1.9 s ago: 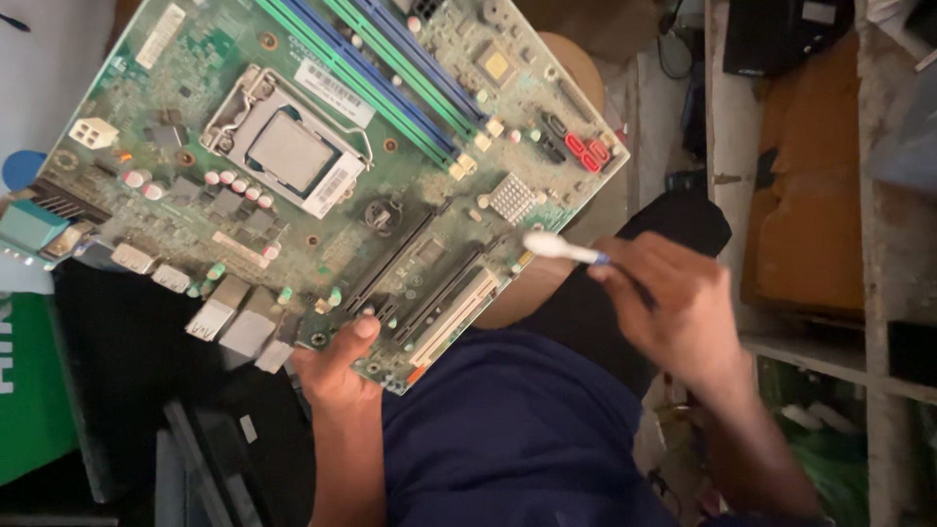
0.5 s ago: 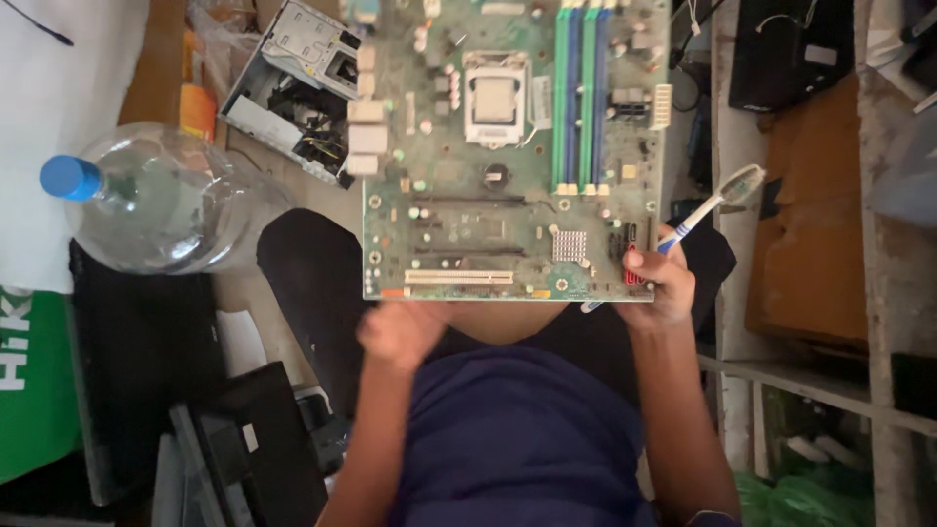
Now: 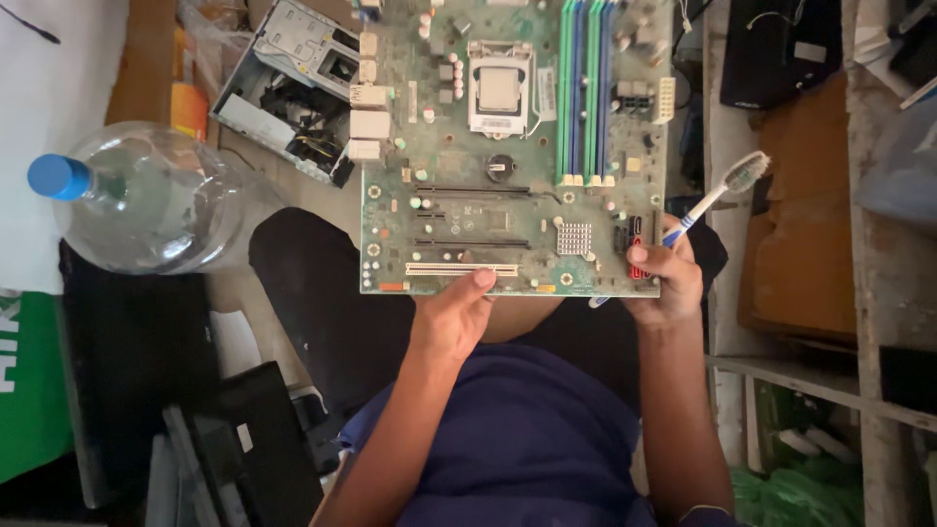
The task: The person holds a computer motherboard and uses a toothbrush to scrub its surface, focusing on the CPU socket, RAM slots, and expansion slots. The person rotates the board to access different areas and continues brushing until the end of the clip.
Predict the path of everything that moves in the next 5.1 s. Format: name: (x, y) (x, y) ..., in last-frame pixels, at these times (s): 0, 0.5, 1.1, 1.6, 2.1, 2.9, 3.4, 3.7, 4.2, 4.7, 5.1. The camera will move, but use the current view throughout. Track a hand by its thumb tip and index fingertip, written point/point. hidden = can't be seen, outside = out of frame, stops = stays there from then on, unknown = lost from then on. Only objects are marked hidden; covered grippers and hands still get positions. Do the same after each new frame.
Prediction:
green computer motherboard: (511, 138) (492, 141) (484, 122) (442, 105) (421, 121) (414, 102) (405, 88) (417, 103) (438, 105) (459, 120) (482, 165)
white and blue toothbrush: (684, 227) (664, 235) (698, 255) (650, 273) (585, 279) (585, 268) (574, 271) (563, 301) (603, 291) (558, 307) (575, 310)
left hand: (485, 276)/(464, 225) (473, 262)/(444, 217) (480, 279)/(456, 226) (466, 262)/(434, 213) (468, 272)/(431, 219) (459, 250)/(425, 197) (453, 241)/(424, 192) (453, 254)/(430, 208) (471, 263)/(446, 212) (469, 248)/(467, 225) (480, 236)/(477, 230)
right hand: (637, 252)/(618, 216) (700, 220)/(645, 232) (629, 266)/(621, 220) (686, 266)/(599, 260) (587, 268)/(568, 256) (582, 261)/(569, 261) (576, 270)/(561, 273) (564, 298)/(556, 306) (601, 292)/(579, 297) (557, 308)/(544, 313) (566, 312)/(557, 311)

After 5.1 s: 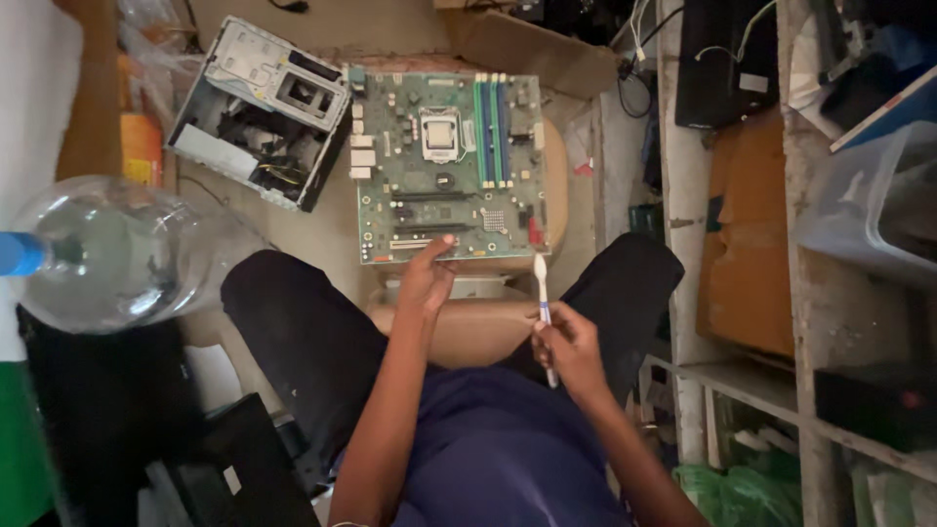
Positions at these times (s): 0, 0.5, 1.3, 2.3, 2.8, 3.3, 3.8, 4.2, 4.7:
green computer motherboard: (445, 165) (443, 181) (446, 182) (447, 185) (438, 159) stops
white and blue toothbrush: (546, 318) (545, 305) (527, 302) (537, 281) (533, 259) (549, 247) (548, 242) stops
left hand: (447, 241)/(444, 234) (451, 241)/(452, 231) (449, 245)/(486, 276) (455, 253)/(456, 238) (476, 236)/(467, 209) stops
right hand: (537, 321)/(528, 319) (540, 315)/(531, 300) (525, 316)/(521, 311) (540, 301)/(539, 273) (539, 276)/(533, 245) (553, 275)/(544, 238) (558, 267)/(546, 231) (560, 265)/(545, 233) (553, 261)/(541, 232)

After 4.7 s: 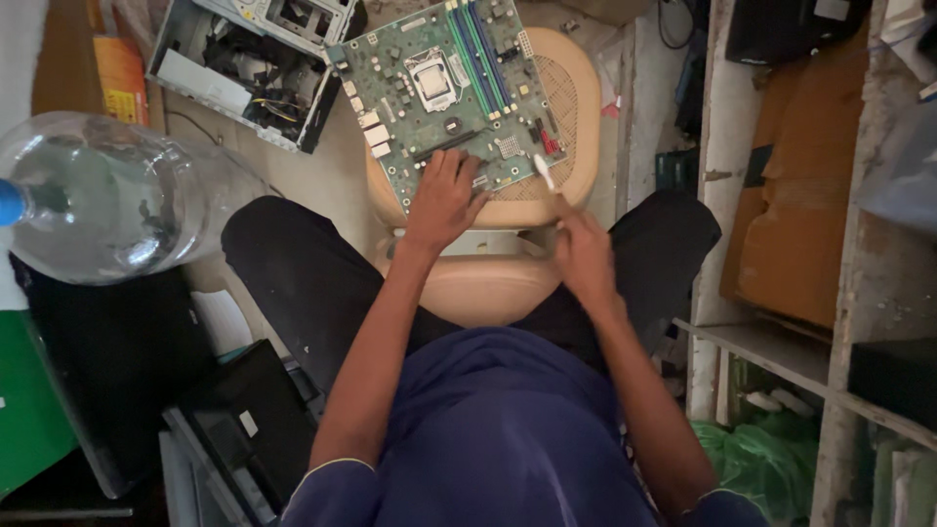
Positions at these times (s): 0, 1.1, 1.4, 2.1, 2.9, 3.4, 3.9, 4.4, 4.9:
white and blue toothbrush: (561, 203) (536, 206) (551, 197) (566, 173) (576, 168) (570, 170) (551, 168) (558, 165) (567, 163)
right hand: (566, 229)/(556, 197) (550, 233)/(541, 220) (565, 219)/(555, 208) (557, 172)/(559, 163) (563, 171)/(580, 158) (558, 174)/(569, 164) (551, 172)/(560, 165) (549, 170)/(562, 164) (558, 166)/(567, 155)

